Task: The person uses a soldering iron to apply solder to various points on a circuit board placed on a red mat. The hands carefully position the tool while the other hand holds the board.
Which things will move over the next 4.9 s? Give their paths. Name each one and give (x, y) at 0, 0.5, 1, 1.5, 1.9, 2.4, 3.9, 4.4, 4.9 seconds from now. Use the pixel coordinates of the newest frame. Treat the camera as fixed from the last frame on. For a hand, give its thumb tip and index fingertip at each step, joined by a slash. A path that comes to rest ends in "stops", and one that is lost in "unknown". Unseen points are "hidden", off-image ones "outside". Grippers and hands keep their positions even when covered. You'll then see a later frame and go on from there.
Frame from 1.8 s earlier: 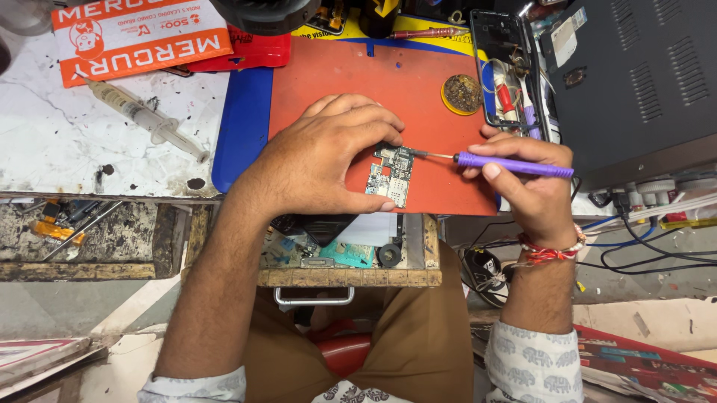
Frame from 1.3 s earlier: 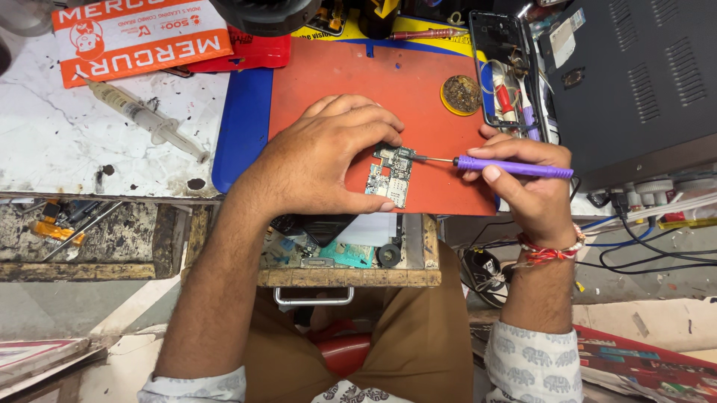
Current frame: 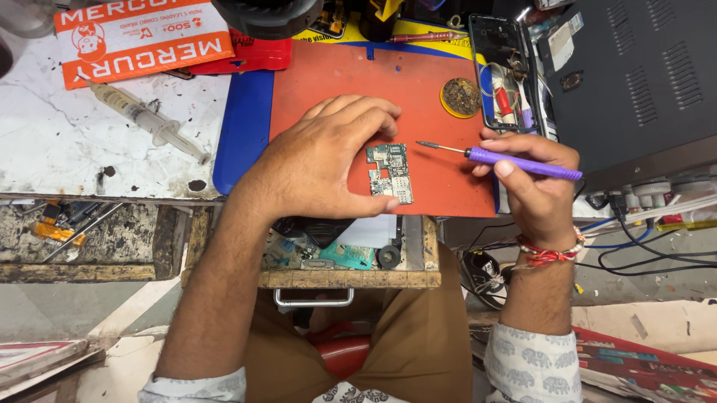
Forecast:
purple soldering iron: (501, 160) (500, 159) (507, 158) (508, 170) (501, 173) (478, 174) (453, 165) stops
small circuit board: (390, 174) (397, 177) (404, 187) (406, 180) (391, 179) (395, 172) stops
left hand: (388, 209)/(391, 125) (384, 183)/(372, 145) (392, 226)/(399, 149) (392, 215)/(387, 147) (395, 215)/(378, 143) (398, 207)/(383, 140) (350, 126)/(334, 130) stops
right hand: (499, 164)/(487, 150) (501, 163)/(490, 142) (510, 162)/(497, 143) (518, 178)/(495, 166) (509, 181)/(488, 166) (487, 181)/(478, 165) (456, 172)/(448, 157) stops

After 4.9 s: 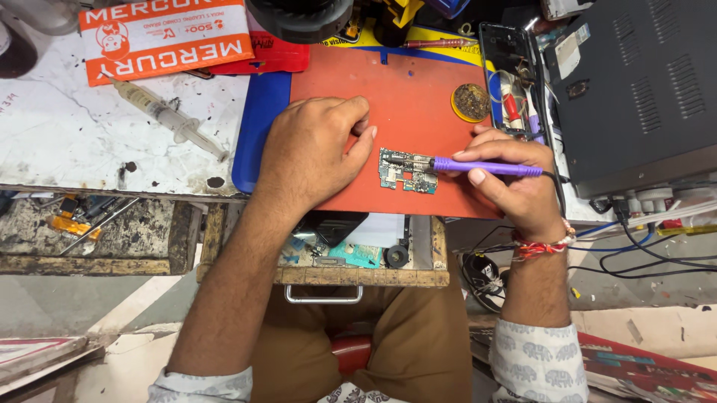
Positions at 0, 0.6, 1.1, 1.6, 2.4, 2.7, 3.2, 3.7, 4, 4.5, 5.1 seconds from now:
purple soldering iron: (464, 167) (463, 160) (465, 164) (466, 165) (548, 131) (537, 133) (519, 150) (469, 167) stops
right hand: (469, 173)/(460, 158) (471, 169)/(461, 154) (470, 172)/(460, 157) (472, 172)/(462, 157) (551, 128)/(551, 118) (531, 130)/(533, 123) (525, 154)/(519, 138) (474, 177)/(466, 160) stops

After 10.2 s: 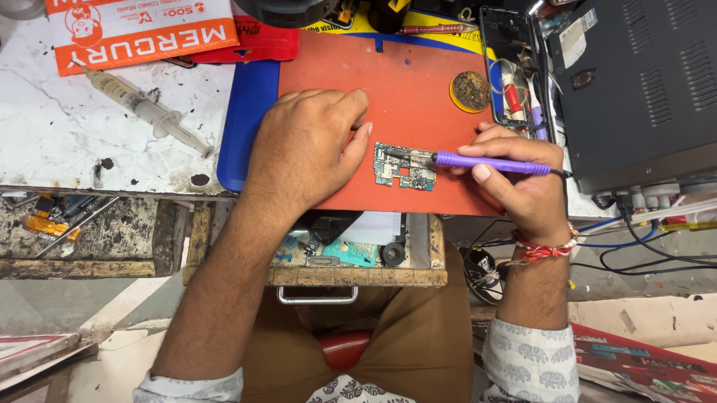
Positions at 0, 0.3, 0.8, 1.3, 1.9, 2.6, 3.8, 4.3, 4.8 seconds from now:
left hand: (366, 124)/(349, 125) (390, 181)/(376, 137) (390, 191)/(376, 140) stops

